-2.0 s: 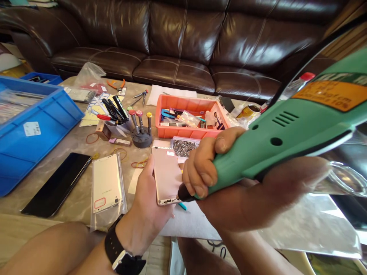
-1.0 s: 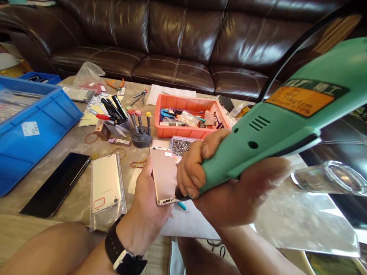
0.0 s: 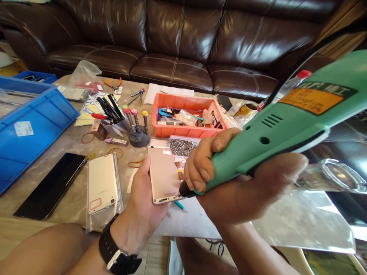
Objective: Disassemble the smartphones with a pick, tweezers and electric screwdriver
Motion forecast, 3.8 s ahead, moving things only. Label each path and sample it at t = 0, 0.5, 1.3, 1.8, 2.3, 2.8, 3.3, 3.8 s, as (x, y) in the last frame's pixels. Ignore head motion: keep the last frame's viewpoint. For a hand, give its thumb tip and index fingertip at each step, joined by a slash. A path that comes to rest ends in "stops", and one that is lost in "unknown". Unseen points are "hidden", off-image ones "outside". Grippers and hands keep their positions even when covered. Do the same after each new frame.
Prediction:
green electric screwdriver: (272, 134) (266, 138) (286, 136) (280, 137) (274, 137) (282, 136) (280, 136) (276, 136)

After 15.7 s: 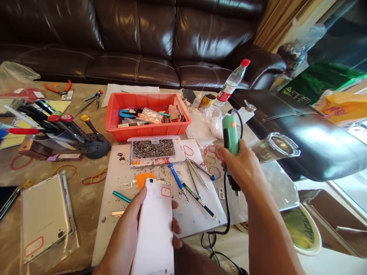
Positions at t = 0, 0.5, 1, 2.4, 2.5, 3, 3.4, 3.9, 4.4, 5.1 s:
rose-gold smartphone: (155, 228) (167, 163) (172, 157) (165, 149) (156, 147) outside hidden hidden hidden hidden
green electric screwdriver: (232, 145) (220, 150) (219, 154) (219, 161) stops
thin metal pry pick with taped grip: (148, 192) (148, 192) (148, 192) (148, 192) (148, 192) (149, 185) (136, 197) (81, 248) hidden hidden
left hand: (149, 189)/(176, 203) (176, 167)/(172, 150) (174, 165)/(177, 145) (176, 153)/(172, 125) (167, 149)/(158, 117) (75, 270)/(83, 233) unknown
right hand: (216, 144)/(222, 147) (220, 157)/(223, 150) (227, 154)/(220, 149) (188, 148)/(166, 152) (179, 155)/(164, 162) (146, 190)/(150, 186) (142, 200)/(150, 192) (69, 266)/(104, 256) unknown

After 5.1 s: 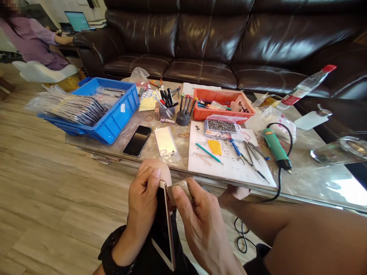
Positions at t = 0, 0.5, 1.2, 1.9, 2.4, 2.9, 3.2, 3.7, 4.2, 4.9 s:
rose-gold smartphone: (165, 226) (160, 230) (159, 232) (169, 232) (172, 226) (175, 219) (175, 215) (172, 219) (175, 210) (165, 209)
thin metal pry pick with taped grip: (178, 190) (170, 195) (171, 196) (182, 196) (187, 194) (190, 189) hidden hidden hidden hidden
left hand: (157, 168)/(155, 190) (147, 168)/(153, 189) (146, 169)/(158, 190) (157, 170)/(162, 191) (163, 171)/(158, 194) (174, 173)/(170, 193) (174, 172)/(171, 189) (176, 173)/(166, 194) (172, 168)/(169, 184) (163, 166)/(160, 184)
right hand: (174, 184)/(180, 210) (168, 190)/(169, 212) (169, 191)/(169, 214) (180, 189)/(181, 213) (183, 190)/(195, 215) (188, 187)/(188, 201) (185, 183)/(183, 193) (180, 183)/(182, 191) (178, 173)/(183, 182) (170, 170)/(174, 178)

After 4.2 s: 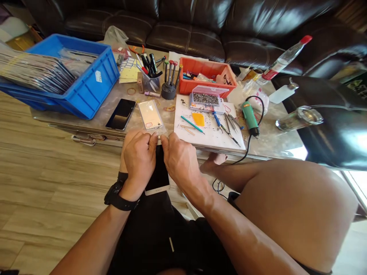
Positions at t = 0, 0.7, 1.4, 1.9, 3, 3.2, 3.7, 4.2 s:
rose-gold smartphone: (159, 167) (150, 167) (148, 159) (142, 162) (145, 163) (144, 165) stops
left hand: (155, 132)/(153, 148) (146, 130)/(144, 147) (143, 121)/(141, 133) (139, 124)/(137, 138) (144, 124)/(141, 139) (144, 127)/(141, 142) (144, 128)/(141, 142) (140, 127)/(137, 143)
right hand: (161, 137)/(166, 146) (153, 134)/(158, 143) (148, 125)/(153, 132) (146, 131)/(148, 136) (152, 139)/(153, 143) (152, 144)/(155, 149) (152, 148)/(156, 155) (152, 160)/(156, 166)

